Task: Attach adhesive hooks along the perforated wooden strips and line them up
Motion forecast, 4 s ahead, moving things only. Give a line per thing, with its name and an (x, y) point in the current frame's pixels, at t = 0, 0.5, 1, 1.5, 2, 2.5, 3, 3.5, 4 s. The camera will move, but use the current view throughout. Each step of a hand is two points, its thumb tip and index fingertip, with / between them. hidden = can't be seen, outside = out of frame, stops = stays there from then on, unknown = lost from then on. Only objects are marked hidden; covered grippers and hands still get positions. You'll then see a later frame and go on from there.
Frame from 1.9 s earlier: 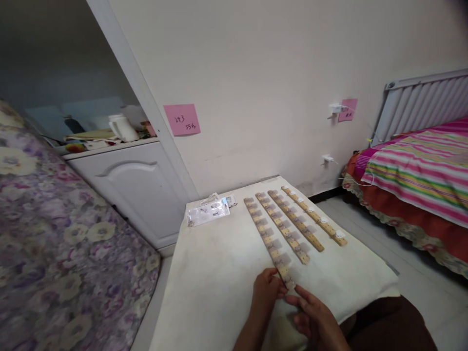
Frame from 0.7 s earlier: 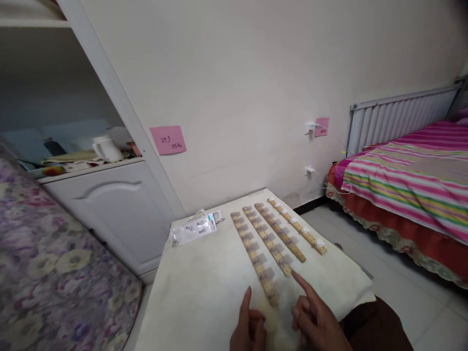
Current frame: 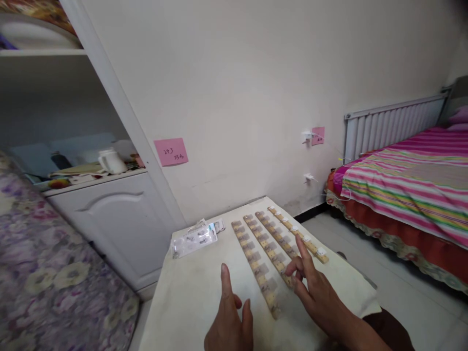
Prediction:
perforated wooden strip: (254, 261) (254, 261) (254, 261) (254, 261) (254, 261) (253, 259) (252, 260) (250, 263) (241, 276)
left hand: (238, 301)/(221, 270) (241, 305)/(223, 273) (245, 308)/(230, 278) (271, 330)/(270, 312) (272, 312)/(275, 313) (268, 307)/(272, 309) (263, 311)/(261, 304) (258, 315)/(257, 306) (263, 322)/(239, 300)
right hand: (298, 276)/(300, 239) (300, 281)/(299, 244) (300, 286)/(295, 255) (294, 321)/(293, 322) (290, 307)/(291, 310) (279, 318)/(287, 312) (280, 311)/(284, 309) (272, 306)/(277, 306) (257, 341)/(258, 332)

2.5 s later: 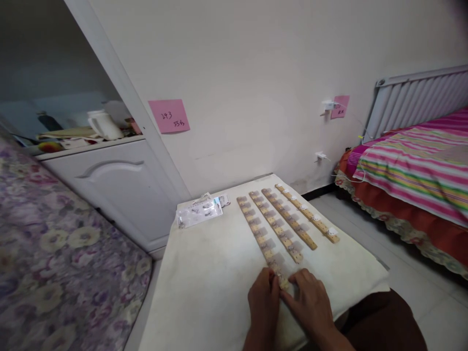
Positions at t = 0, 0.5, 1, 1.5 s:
perforated wooden strip: (260, 235) (260, 236) (257, 239) (248, 252)
left hand: (274, 279)/(276, 281) (269, 284)/(266, 276) (263, 286)/(262, 277) (270, 295)/(244, 271)
right hand: (284, 289)/(291, 285) (285, 283)/(289, 282) (278, 279)/(282, 279) (263, 311)/(263, 302)

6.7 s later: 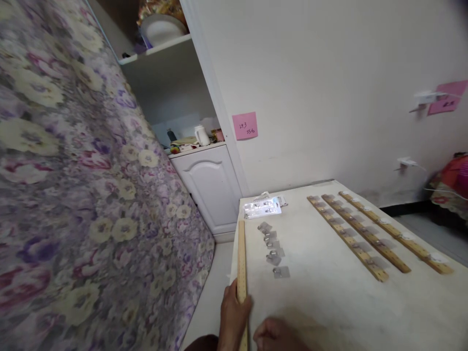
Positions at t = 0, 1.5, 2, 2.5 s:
perforated wooden strip: (242, 280) (246, 253) stops
perforated wooden strip: (344, 234) (352, 223) (349, 222) (344, 228)
right hand: (260, 348)/(260, 345) (379, 266)/(388, 270) (370, 259)/(375, 260) (358, 267)/(362, 270)

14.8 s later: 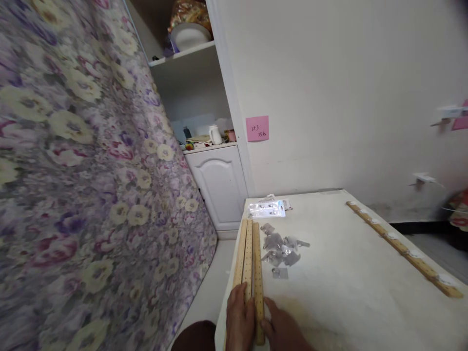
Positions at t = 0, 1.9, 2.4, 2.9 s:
perforated wooden strip: (257, 273) (279, 248) stops
perforated wooden strip: (398, 245) (398, 230) (386, 230) (366, 244)
right hand: (265, 324)/(261, 303) (433, 272)/(447, 279) (412, 266)/(415, 267) (379, 294)/(382, 296)

